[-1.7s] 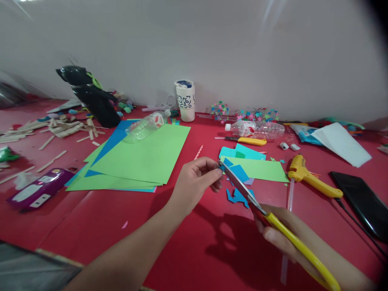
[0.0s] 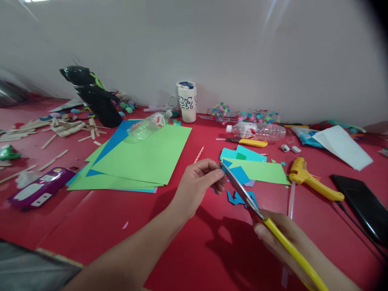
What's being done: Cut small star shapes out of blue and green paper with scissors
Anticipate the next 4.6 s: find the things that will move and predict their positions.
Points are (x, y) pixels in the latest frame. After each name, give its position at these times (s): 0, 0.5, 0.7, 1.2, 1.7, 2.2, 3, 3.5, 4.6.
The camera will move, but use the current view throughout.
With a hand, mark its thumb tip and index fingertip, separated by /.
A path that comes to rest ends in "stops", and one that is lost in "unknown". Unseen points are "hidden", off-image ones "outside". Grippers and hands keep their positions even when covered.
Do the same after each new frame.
yellow-handled scissors: (266, 221) (277, 202) (275, 203) (278, 198) (272, 199) (276, 195) (304, 196) (268, 213) (270, 223)
tiny blue paper cutout: (223, 170) (220, 173) (219, 173) (216, 173) (214, 173) (214, 173) (214, 173) hidden hidden
blue paper with star-shaped holes: (241, 199) (241, 199) (241, 199) (241, 199) (240, 194) (245, 195) (252, 199) (216, 155) (228, 163)
left hand: (223, 172)/(222, 178) (218, 175)/(216, 181) (215, 186)/(213, 190) (224, 187)/(221, 186) (237, 203)/(232, 202) (244, 210)/(238, 207) (252, 202)/(245, 200) (218, 163)/(214, 166) (226, 171)/(224, 176)
right hand: (253, 224)/(259, 239) (266, 204)/(270, 225) (264, 204)/(273, 223) (264, 198)/(276, 217) (255, 201)/(271, 216) (258, 197)/(277, 212) (267, 198)/(276, 202) (254, 226)/(264, 228) (263, 236)/(260, 242)

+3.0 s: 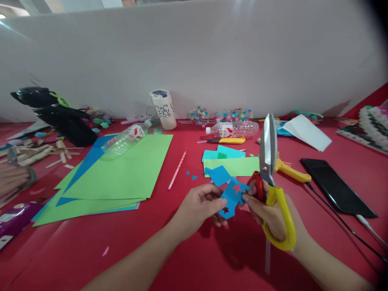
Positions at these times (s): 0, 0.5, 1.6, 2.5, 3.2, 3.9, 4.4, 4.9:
yellow-handled scissors: (272, 186) (244, 209) (244, 218) stops
blue paper with star-shaped holes: (232, 197) (191, 161) (201, 168) (201, 168) (201, 168) stops
left hand: (228, 201)/(224, 200) (191, 170)/(189, 173) (197, 177)/(197, 182) (197, 177)/(196, 183) (196, 176)/(197, 181) (197, 176)/(198, 182) stops
right hand: (243, 194)/(252, 196) (231, 224)/(244, 223) (236, 233)/(240, 238) (234, 231)/(241, 239) (234, 229)/(244, 236) (236, 229)/(247, 236) (230, 224)/(240, 238) (228, 222)/(240, 238)

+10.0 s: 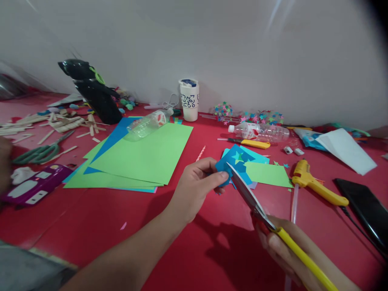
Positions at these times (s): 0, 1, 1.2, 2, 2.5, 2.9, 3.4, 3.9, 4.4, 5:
blue paper with star-shaped holes: (232, 164) (235, 164) (237, 162) (226, 165) (224, 168) (227, 165) stops
left hand: (227, 174)/(224, 177) (223, 169)/(219, 170) (227, 171)/(224, 174) (220, 167)/(221, 171) (223, 172)/(222, 174) (226, 171)/(228, 175) (226, 171)/(228, 172) (225, 172)/(225, 177) (225, 170)/(227, 174) (225, 171)/(219, 178)
right hand: (266, 235)/(270, 251) (264, 231)/(267, 248) (261, 230)/(269, 246) (264, 238)/(267, 246) (265, 235)/(271, 250) (262, 233)/(272, 247) (271, 242)/(271, 251) (269, 239)/(267, 245) (266, 233)/(273, 248) (268, 233)/(269, 249)

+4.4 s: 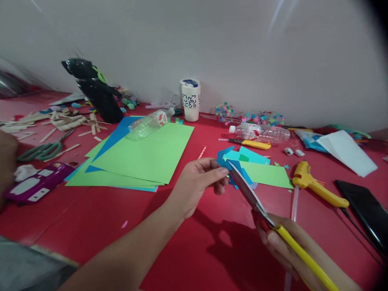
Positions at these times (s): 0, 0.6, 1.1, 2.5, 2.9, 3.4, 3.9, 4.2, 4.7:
blue paper with star-shaped holes: (227, 163) (227, 165) (229, 166) (233, 166) (235, 167) (233, 167) (227, 168) (225, 168) (229, 164)
left hand: (227, 169)/(229, 174) (226, 170)/(220, 177) (225, 171)/(219, 177) (226, 169)/(225, 173) (226, 169)/(226, 172) (226, 169)/(226, 173) stops
right hand: (266, 232)/(273, 248) (269, 232)/(269, 248) (263, 232)/(266, 245) (267, 232)/(263, 248) (265, 233)/(267, 251) (265, 229)/(263, 245) (267, 233)/(270, 247) (266, 230)/(274, 248) (262, 231)/(269, 247)

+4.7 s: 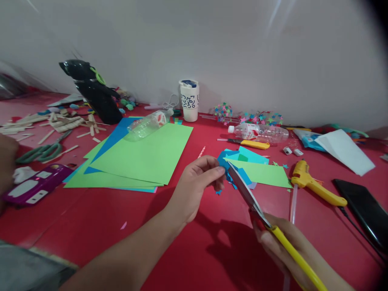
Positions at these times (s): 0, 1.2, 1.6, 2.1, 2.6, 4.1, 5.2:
right hand: (260, 231)/(268, 246) (264, 233)/(265, 247) (269, 233)/(271, 248) (268, 234)/(269, 250) (263, 232)/(270, 246) stops

